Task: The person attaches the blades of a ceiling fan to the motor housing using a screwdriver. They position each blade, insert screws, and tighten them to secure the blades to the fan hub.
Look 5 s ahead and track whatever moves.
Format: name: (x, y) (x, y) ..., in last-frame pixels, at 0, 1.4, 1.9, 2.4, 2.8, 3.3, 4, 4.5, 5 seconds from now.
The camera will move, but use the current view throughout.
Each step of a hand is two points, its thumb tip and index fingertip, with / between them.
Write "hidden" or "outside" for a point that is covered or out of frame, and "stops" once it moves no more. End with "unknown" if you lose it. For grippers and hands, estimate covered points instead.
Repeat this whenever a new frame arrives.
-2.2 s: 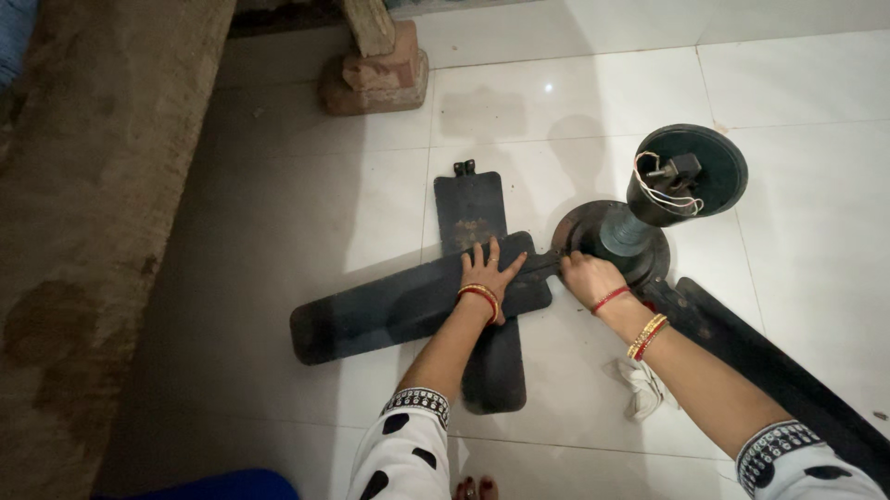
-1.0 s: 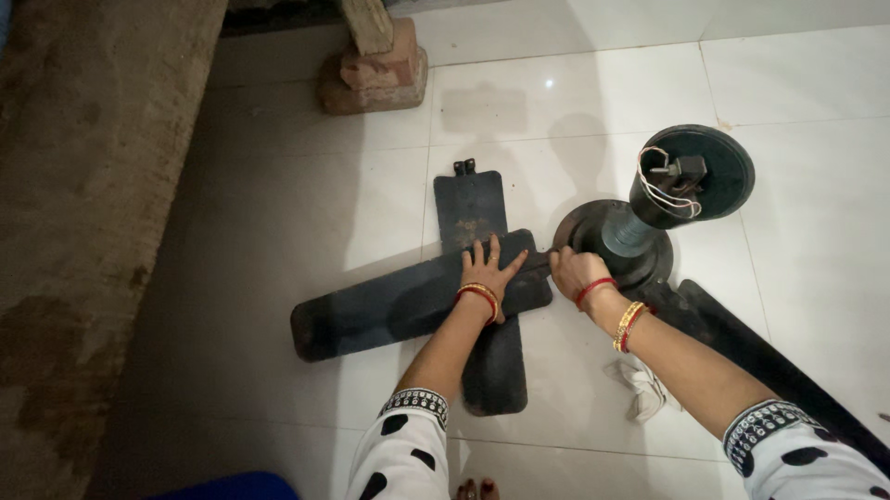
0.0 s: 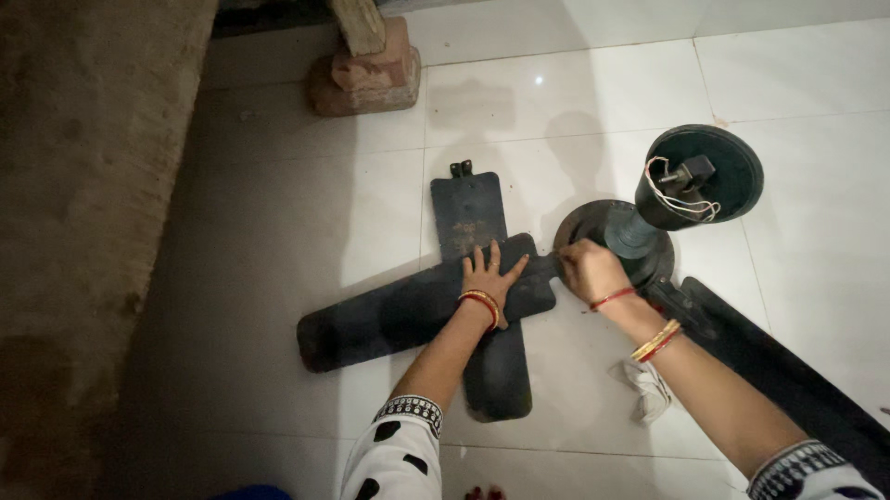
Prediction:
right hand: (567, 261)/(563, 254) (580, 250)/(577, 247) (580, 251)/(578, 249) (587, 262)/(580, 252) (587, 264)/(578, 254) (587, 263)/(579, 254) (572, 257)/(569, 258) stops

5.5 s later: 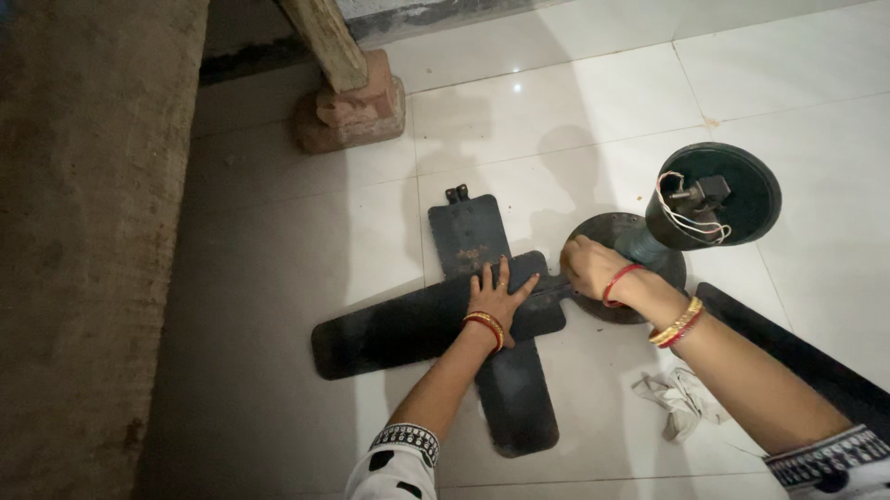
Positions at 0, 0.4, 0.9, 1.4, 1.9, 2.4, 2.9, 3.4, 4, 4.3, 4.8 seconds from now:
black fan blade: (435, 322) (437, 324) (438, 331) (437, 334) (438, 337) (438, 338) (438, 340) stops
right hand: (569, 269)/(568, 261) (597, 285)/(575, 272) (591, 293)/(577, 279) (583, 295)/(574, 281) (584, 301)/(583, 294) (583, 299)/(580, 293) (583, 295)/(582, 292) (572, 294)/(582, 294) (564, 299)/(590, 302) (648, 343)/(650, 335) (647, 330)/(654, 319)

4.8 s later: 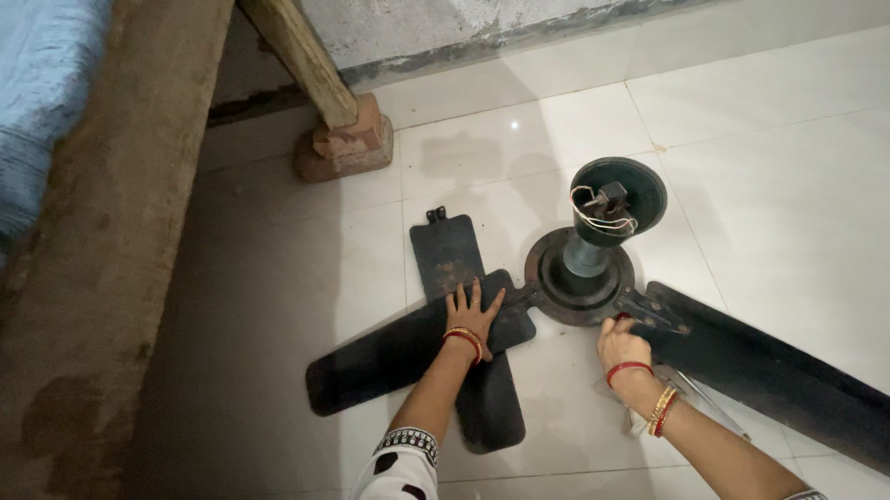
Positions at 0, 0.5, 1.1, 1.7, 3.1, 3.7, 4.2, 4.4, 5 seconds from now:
red-handled screwdriver: (679, 374) (665, 371) (570, 283) (553, 269) (544, 274) (541, 272) (542, 268) (538, 273) (537, 276)
left hand: (486, 363)/(503, 288) (500, 364)/(504, 288) (537, 306)/(535, 289) (541, 297)/(539, 289) stops
right hand: (615, 335)/(620, 325) (614, 352)/(618, 338) (586, 284)/(585, 246) (572, 269)/(574, 236) (550, 270)/(534, 245) (550, 267)/(533, 243) (544, 269)/(533, 236) (546, 271)/(528, 242) (550, 275)/(526, 247)

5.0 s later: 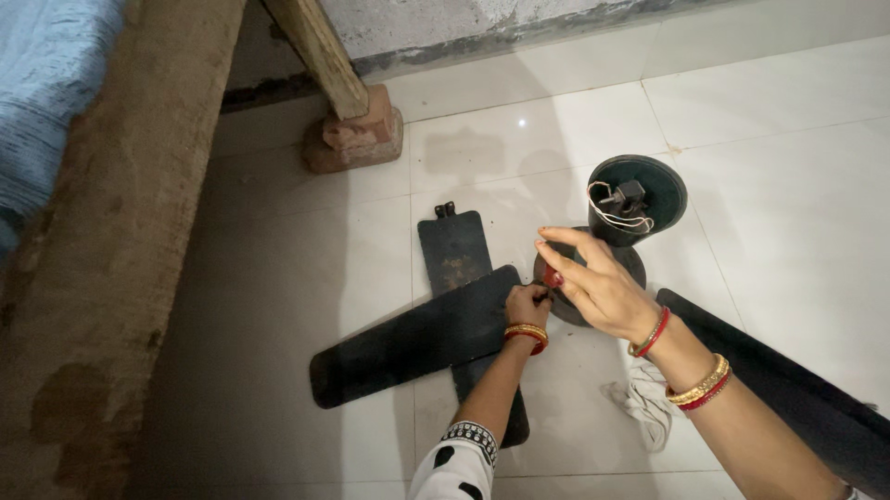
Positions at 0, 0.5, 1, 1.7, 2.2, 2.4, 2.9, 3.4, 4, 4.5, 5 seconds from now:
red-handled screwdriver: (552, 279) (548, 283) (551, 280) (546, 281) (549, 282) (553, 276) (549, 275) (546, 281) (547, 275) (554, 255) (556, 256)
left hand: (548, 301)/(544, 291) (547, 301)/(541, 293) (548, 300)/(544, 289) (548, 298)/(544, 291) (546, 299)/(542, 290) (548, 299)/(543, 290) (546, 301)/(543, 290) (546, 300)/(541, 291) (539, 294)/(536, 289) (543, 290)/(537, 276) (538, 284)/(536, 277)
right hand: (563, 277)/(540, 248) (551, 279)/(533, 262) (556, 281)/(541, 254) (549, 287)/(536, 257) (558, 281)/(542, 261) (553, 283)/(543, 251) (552, 275)/(544, 240) (543, 288)/(531, 252) (551, 274)/(531, 249) (560, 253)/(555, 223) (565, 255)/(560, 224)

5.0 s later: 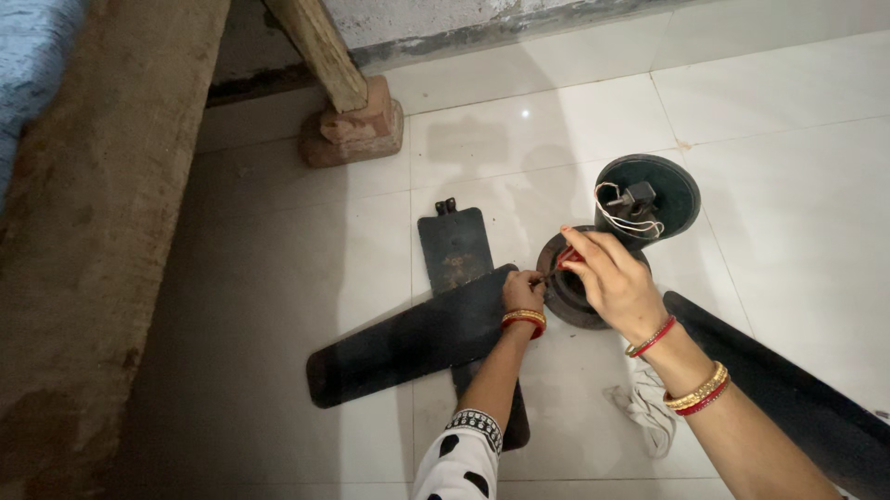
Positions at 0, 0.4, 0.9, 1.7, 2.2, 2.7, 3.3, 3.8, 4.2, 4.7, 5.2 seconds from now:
black fan blade: (423, 339) (423, 339) (422, 340) (424, 367) stops
red-handled screwdriver: (562, 261) (560, 261) (551, 261) (544, 268) (546, 276) (543, 273) (542, 280) (539, 275) (542, 259) stops
left hand: (541, 284)/(539, 277) (542, 284)/(538, 275) (543, 286)/(537, 275) (561, 279)/(542, 253) (558, 279)/(546, 247) (556, 270)/(544, 237) (550, 280)/(543, 245) (548, 277)/(540, 249) (554, 277)/(537, 242) (552, 267)/(534, 235) (551, 264)/(528, 222)
right hand: (571, 260)/(566, 228) (570, 261)/(564, 227) (556, 260)/(544, 222) (548, 273)/(521, 242) (556, 274)/(543, 256) (556, 281)/(546, 260) (556, 283)/(534, 264) (553, 276)/(527, 257) (558, 276)/(527, 262) (559, 268)/(532, 245) (551, 275)/(541, 250)

